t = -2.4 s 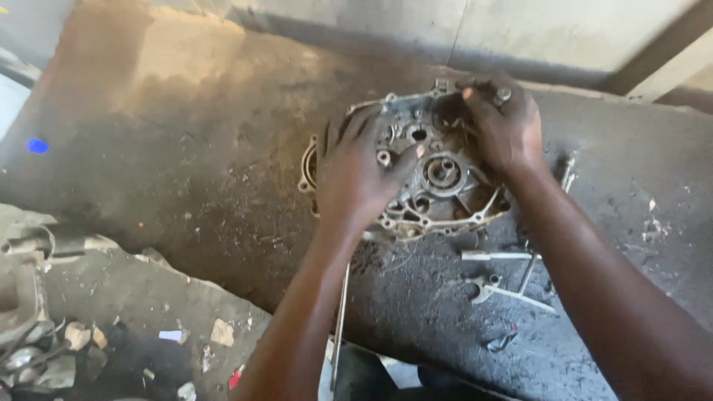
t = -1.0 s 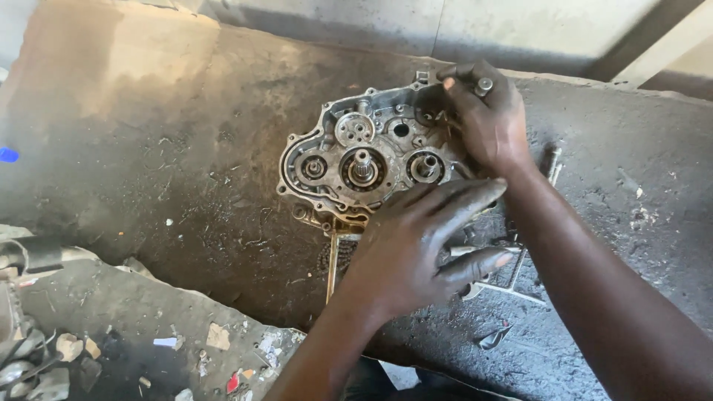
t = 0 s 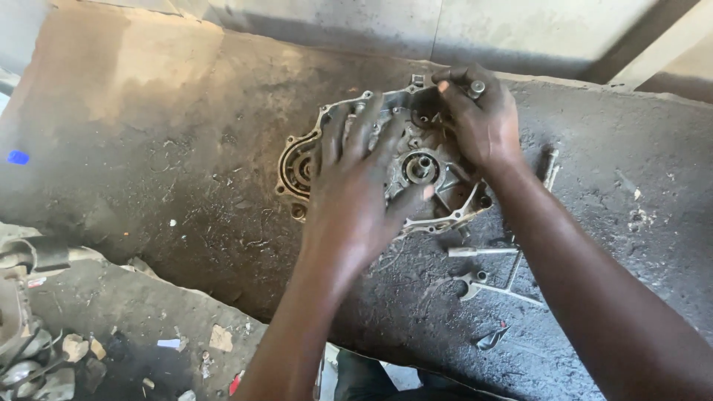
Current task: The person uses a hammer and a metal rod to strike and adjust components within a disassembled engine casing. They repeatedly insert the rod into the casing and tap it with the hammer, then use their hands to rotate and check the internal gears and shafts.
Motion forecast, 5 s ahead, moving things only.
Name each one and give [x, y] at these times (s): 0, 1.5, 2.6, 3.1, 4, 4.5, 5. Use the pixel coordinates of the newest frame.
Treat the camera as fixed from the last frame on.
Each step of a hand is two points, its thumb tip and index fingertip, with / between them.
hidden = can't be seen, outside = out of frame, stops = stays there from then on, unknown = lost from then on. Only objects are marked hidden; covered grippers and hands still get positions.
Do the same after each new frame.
steel pipe-head hammer with rebar handle: hidden [513, 169] [458, 119] [424, 120] [429, 121] [485, 128] [494, 164]
left hand: [437, 187]/[405, 113] [391, 160]/[348, 112] [415, 193]/[345, 107] [417, 193]/[348, 113] [418, 193]/[349, 109] [406, 176]/[349, 117] [396, 170]/[346, 118]
right hand: [445, 85]/[439, 82] [519, 155]/[528, 126] [500, 135]/[501, 169] [461, 136]/[437, 115] [459, 146]/[435, 114] [528, 164]/[504, 127] [539, 195]/[516, 156]

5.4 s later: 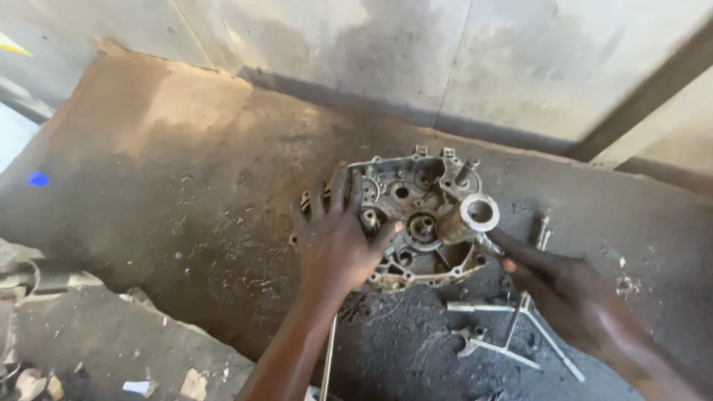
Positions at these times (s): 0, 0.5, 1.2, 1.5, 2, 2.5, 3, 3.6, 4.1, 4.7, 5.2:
grey metal engine casing: [394, 221] [389, 216] [383, 217] [386, 222] [390, 216] [384, 214] [381, 213] [387, 225] [391, 225] [392, 217] [392, 214]
steel pipe-head hammer with rebar handle: [477, 232] [441, 254] [416, 235] [424, 239] [481, 243] [462, 242] [431, 237] [438, 213] [419, 192] [433, 174] [401, 163]
left hand: [398, 216]/[353, 165] [378, 209]/[361, 167] [365, 206]/[355, 166] [363, 205]/[351, 166] [361, 204]/[350, 168] [351, 205]/[330, 159] [347, 203]/[317, 156] [349, 205]/[326, 160] [356, 192]/[330, 163] [356, 194]/[336, 172] [354, 190]/[343, 169]
right hand: [509, 260]/[494, 226] [473, 292]/[454, 254] [447, 275]/[429, 238] [459, 274]/[442, 236] [510, 289]/[494, 253] [497, 293]/[481, 253] [458, 286]/[444, 248] [468, 247]/[448, 209] [448, 202]/[424, 187] [453, 195]/[432, 178] [432, 187]/[410, 170]

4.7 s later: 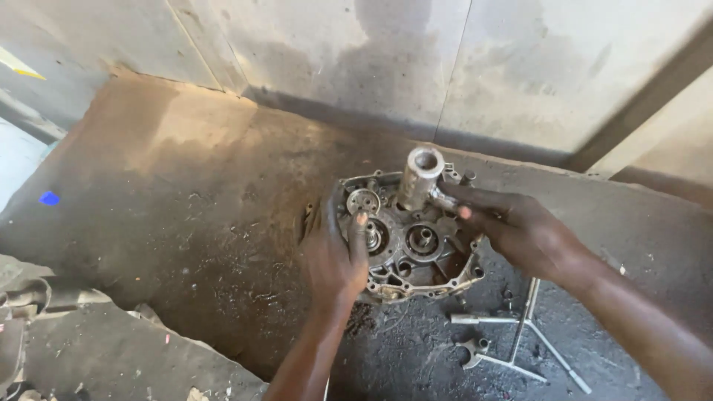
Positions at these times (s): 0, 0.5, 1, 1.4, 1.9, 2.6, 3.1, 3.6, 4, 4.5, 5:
steel pipe-head hammer with rebar handle: [435, 192] [402, 182] [457, 205] [472, 220] [462, 258] [411, 253] [315, 241] [317, 243] [319, 240] [326, 246] [475, 218]
left hand: [361, 213]/[341, 191] [359, 209]/[348, 188] [358, 215]/[342, 184] [359, 217]/[343, 186] [356, 206]/[343, 182] [318, 186]/[330, 214] [274, 181]/[324, 179] [279, 183]/[322, 189] [283, 187]/[323, 193] [278, 186]/[318, 194] [312, 191]/[314, 194]
right hand: [455, 212]/[434, 196] [434, 205]/[413, 188] [488, 231]/[467, 204] [506, 258]/[488, 224] [500, 295]/[480, 261] [454, 291]/[437, 252] [380, 279]/[365, 230] [387, 282]/[370, 237] [390, 281]/[372, 239] [389, 282]/[372, 242] [509, 275]/[505, 230]

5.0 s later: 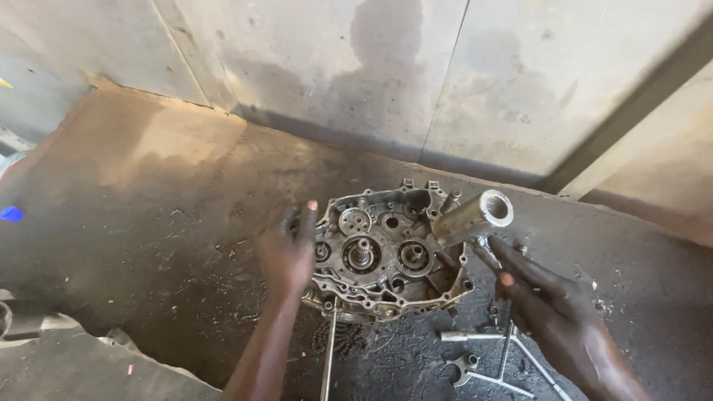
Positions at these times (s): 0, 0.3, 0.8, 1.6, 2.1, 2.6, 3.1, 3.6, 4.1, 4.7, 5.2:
grey metal engine casing: [382, 253] [385, 253] [383, 257] [385, 249] [386, 245] [374, 230] [371, 236] stops
steel pipe-head hammer with rebar handle: [476, 229] [469, 245] [491, 220] [508, 325] stops
splined steel crankshaft: [363, 250] [363, 250] [363, 250] hidden hidden hidden hidden hidden [347, 229] stops
left hand: [310, 204]/[309, 208] [291, 202]/[302, 227] [313, 212]/[311, 217] [395, 224]/[368, 196] [380, 205]/[383, 205] [360, 185]/[363, 186] [352, 183]/[355, 188] [352, 188]/[359, 196] [359, 244]/[362, 226] stops
right hand: [502, 285]/[495, 243] [492, 289]/[480, 250] [500, 240]/[502, 222] [438, 192]/[446, 165] [431, 183]/[426, 190] [417, 159]/[405, 155] [420, 167]/[413, 171] [411, 155]/[400, 155] stops

